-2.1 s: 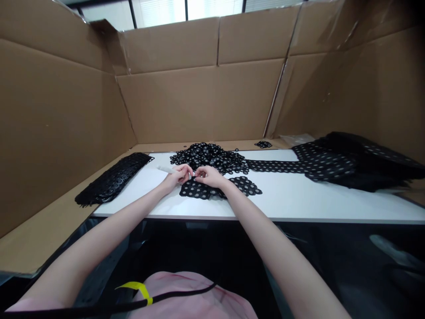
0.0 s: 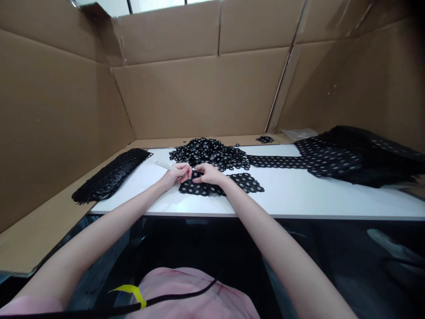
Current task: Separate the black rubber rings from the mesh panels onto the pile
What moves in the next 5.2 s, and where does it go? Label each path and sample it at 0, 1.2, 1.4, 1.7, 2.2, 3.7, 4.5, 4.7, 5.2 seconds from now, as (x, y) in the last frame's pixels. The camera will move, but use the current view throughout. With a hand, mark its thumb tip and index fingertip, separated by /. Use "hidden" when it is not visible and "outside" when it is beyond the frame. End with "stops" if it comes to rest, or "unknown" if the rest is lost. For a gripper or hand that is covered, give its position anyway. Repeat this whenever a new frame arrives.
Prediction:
left hand: (191, 166)/(189, 176) (194, 173)/(188, 183) (194, 173)/(188, 183) (194, 173)/(187, 183) (193, 169)/(187, 179) (190, 174)/(185, 185) (188, 172)/(186, 183) (187, 172)/(187, 182) (185, 171)/(182, 183)
right hand: (194, 181)/(200, 177) (193, 181)/(198, 176) (193, 181)/(199, 176) (194, 181)/(199, 176) (192, 181)/(199, 177) (191, 189)/(195, 184) (190, 192)/(199, 182) (189, 191)/(197, 185) (191, 191)/(196, 185)

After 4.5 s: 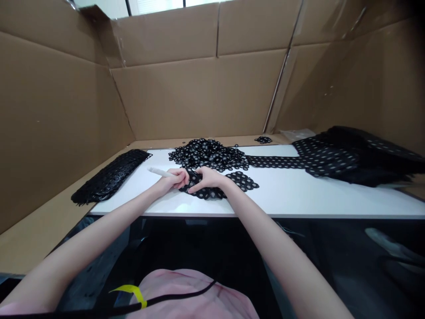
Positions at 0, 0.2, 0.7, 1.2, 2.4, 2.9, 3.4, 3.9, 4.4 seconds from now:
white pen-shaped tool: (163, 174) (163, 174) (162, 171) (161, 178) (155, 166) (163, 169) stops
left hand: (187, 173)/(186, 183) (187, 172)/(186, 183) (184, 172)/(182, 183) (187, 178)/(182, 190) (178, 165)/(176, 175) (183, 167)/(182, 178) (187, 170)/(184, 181) (188, 172)/(182, 182) (186, 169)/(182, 179)
right hand: (190, 193)/(198, 183) (188, 192)/(197, 185) (190, 192)/(196, 186) (189, 192)/(196, 187) (189, 176)/(191, 178) (191, 179)/(190, 176) (190, 178)/(190, 179) (193, 178)/(191, 179) (193, 174)/(189, 177)

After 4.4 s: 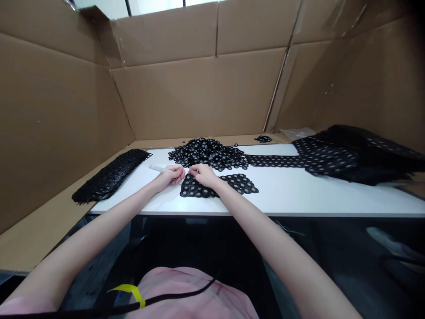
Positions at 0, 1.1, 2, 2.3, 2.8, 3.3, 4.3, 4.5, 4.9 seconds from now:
left hand: (185, 168)/(182, 178) (185, 170)/(181, 181) (186, 174)/(179, 185) (187, 175)/(180, 186) (184, 169)/(184, 179) (181, 169)/(180, 179) (186, 174)/(179, 185) (187, 176)/(178, 187) (185, 172)/(182, 183)
right hand: (192, 174)/(189, 176) (189, 183)/(196, 179) (189, 183)/(194, 179) (188, 183)/(195, 180) (185, 185)/(190, 177) stops

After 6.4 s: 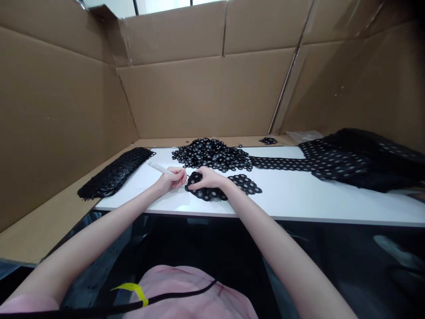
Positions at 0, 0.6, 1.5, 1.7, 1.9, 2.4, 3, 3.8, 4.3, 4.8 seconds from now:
white pen-shaped tool: (163, 169) (164, 169) (166, 168) (158, 164) (157, 163) (163, 166) stops
stack of black ring mesh panels: (221, 186) (221, 187) (220, 186) (220, 185) (218, 186) (216, 185) (221, 172) (204, 176) (204, 182) (204, 184)
left hand: (186, 172)/(182, 183) (188, 174)/(180, 184) (183, 174)/(175, 184) (178, 166)/(178, 173) (170, 166)/(171, 159) (163, 161)/(168, 161) (197, 156)/(194, 159) (186, 197)/(195, 184) (204, 151)/(204, 141) (206, 160)/(207, 153)
right hand: (188, 189)/(197, 185) (188, 188)/(199, 183) (188, 188)/(197, 184) (187, 188)/(193, 181) (185, 188)/(189, 173) (189, 171)/(190, 171) (202, 167)/(199, 179) (221, 150)/(219, 157) (206, 159)/(203, 151) (212, 159)/(212, 150)

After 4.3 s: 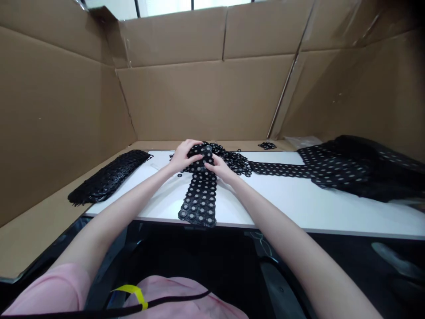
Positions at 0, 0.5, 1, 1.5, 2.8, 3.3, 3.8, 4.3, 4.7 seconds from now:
left hand: (202, 155)/(202, 145) (203, 164)/(205, 157) (207, 170)/(206, 164) (206, 171)/(206, 169) (210, 171)/(208, 166) (210, 176)/(210, 171) (209, 178)/(209, 172) stops
right hand: (203, 163)/(201, 155) (210, 163)/(210, 154) (207, 168)/(207, 164) (209, 169)/(209, 167) (207, 166)/(209, 164) (206, 165)/(206, 167) (207, 165)/(209, 171) (215, 154)/(213, 160) (223, 149)/(221, 153)

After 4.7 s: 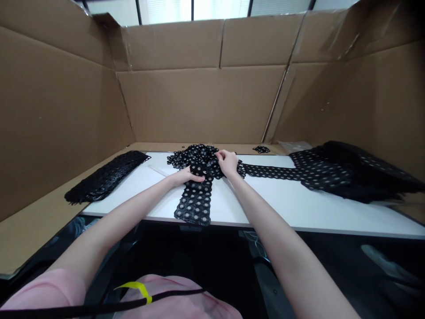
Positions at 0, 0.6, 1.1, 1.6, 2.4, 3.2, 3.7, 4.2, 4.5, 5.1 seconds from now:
left hand: (206, 180)/(206, 176) (206, 172)/(206, 169) (205, 171)/(204, 172) (206, 172)/(199, 177) (207, 175)/(201, 179) (202, 167)/(203, 171) (203, 169)/(203, 175) (205, 170)/(202, 177) (204, 170)/(201, 177) (202, 166)/(195, 173)
right hand: (219, 151)/(217, 155) (203, 163)/(203, 162) (201, 165)/(200, 164) (201, 164)/(200, 168) (202, 164)/(205, 170) (203, 161)/(205, 167) (200, 165)/(205, 171) (202, 164)/(203, 171) (202, 164)/(203, 171) (205, 160)/(202, 166)

